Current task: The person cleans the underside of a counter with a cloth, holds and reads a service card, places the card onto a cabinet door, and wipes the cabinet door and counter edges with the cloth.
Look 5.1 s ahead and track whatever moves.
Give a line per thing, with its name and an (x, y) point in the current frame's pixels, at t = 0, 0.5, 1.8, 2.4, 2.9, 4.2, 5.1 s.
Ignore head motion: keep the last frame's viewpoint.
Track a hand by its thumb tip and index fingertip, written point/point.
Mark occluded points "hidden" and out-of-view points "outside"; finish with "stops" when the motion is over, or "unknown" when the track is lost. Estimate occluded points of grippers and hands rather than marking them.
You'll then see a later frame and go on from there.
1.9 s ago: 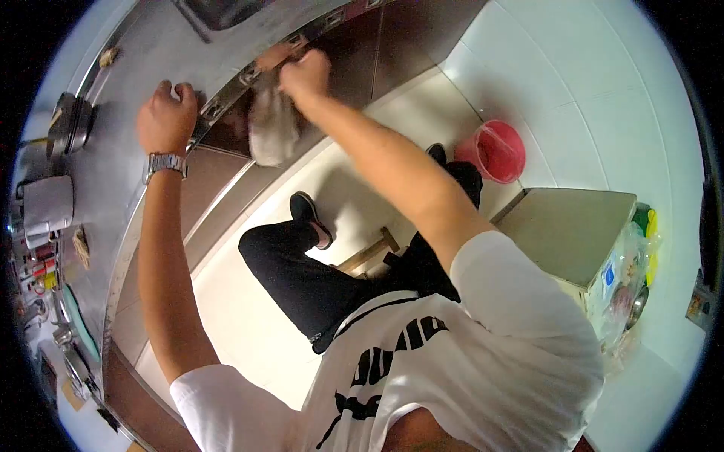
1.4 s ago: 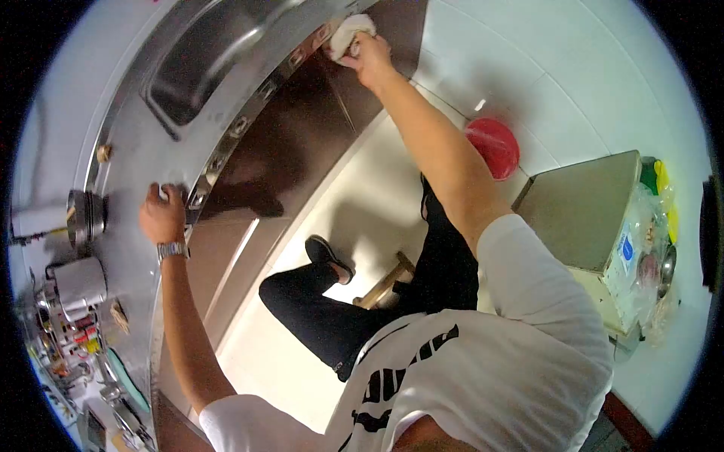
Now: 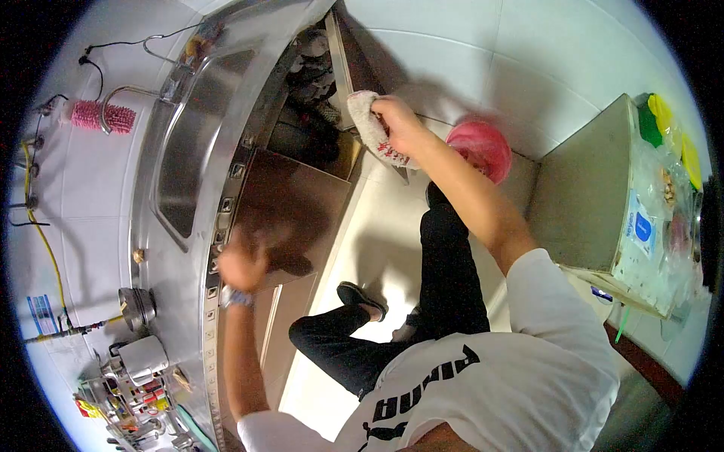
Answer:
white cloth with red print: (373, 129) (374, 126) (335, 67) (335, 29) (352, 48) (322, 174) (356, 64)
brown cabinet door: (360, 81) (359, 81) (356, 119) (349, 111) (350, 112) (346, 100) (391, 86)
left hand: (261, 237)/(240, 224) (348, 112)/(348, 128) (334, 123)/(330, 140) (328, 123)/(325, 140) (327, 124)/(325, 139) (278, 124)/(302, 142) (415, 117)/(395, 113)
right hand: (366, 108)/(356, 108) (374, 108)/(369, 106) (337, 75)/(329, 65) (354, 44)/(347, 34) (335, 29)/(335, 24) (329, 180)/(322, 169) (354, 56)/(348, 39)

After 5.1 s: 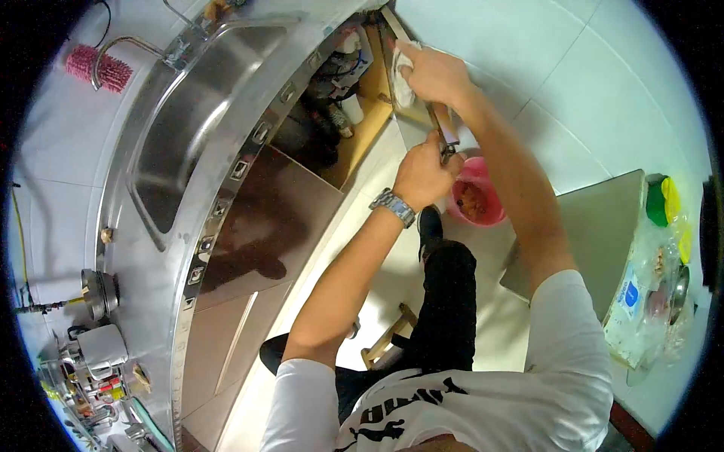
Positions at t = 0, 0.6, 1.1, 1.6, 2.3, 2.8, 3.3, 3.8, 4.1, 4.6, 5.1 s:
white cloth with red print: (403, 77) (375, 33) (378, 30) (376, 37) (413, 69) (382, 31) (383, 34) (384, 41) (391, 48) (380, 33) (384, 67)
brown cabinet door: (421, 107) (412, 112) (412, 112) (412, 112) (415, 119) (410, 110) (397, 116) (397, 116) (397, 116) (397, 116) (375, 134)
left hand: (461, 158)/(436, 146) (241, 140)/(220, 134) (238, 140)/(220, 138) (236, 137)/(219, 131) (235, 136)/(217, 134) (236, 135)/(218, 135) (236, 136)/(218, 144) (234, 136)/(216, 132) stops
right hand: (405, 69)/(401, 47) (378, 20)/(380, 19) (374, 20)/(381, 20) (379, 34)/(380, 35) (416, 65)/(428, 53) (369, 18)/(374, 20) (378, 22)/(383, 26) (386, 38)/(389, 36) (389, 41)/(400, 42) (377, 27)/(381, 26) (378, 57)/(402, 38)

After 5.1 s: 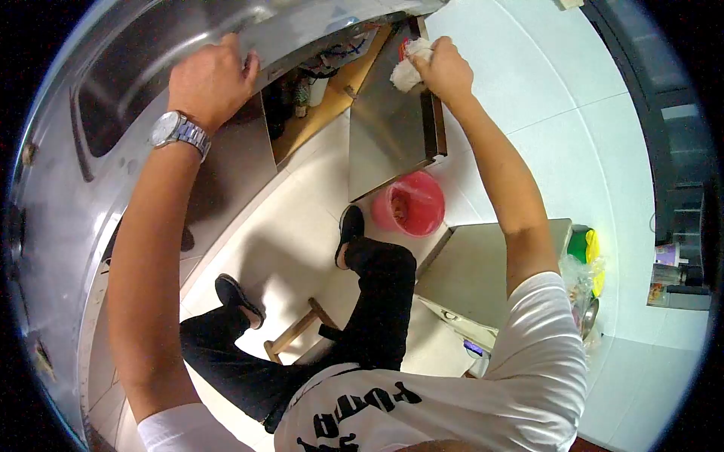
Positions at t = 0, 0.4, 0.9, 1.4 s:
white cloth with red print: (409, 66) (400, 51) (398, 34) (401, 33)
brown cabinet door: (395, 119) (380, 114) (379, 105) (376, 102)
right hand: (413, 55)/(439, 50) (413, 57)/(419, 51) (407, 30)/(415, 32) (409, 31)/(418, 24)

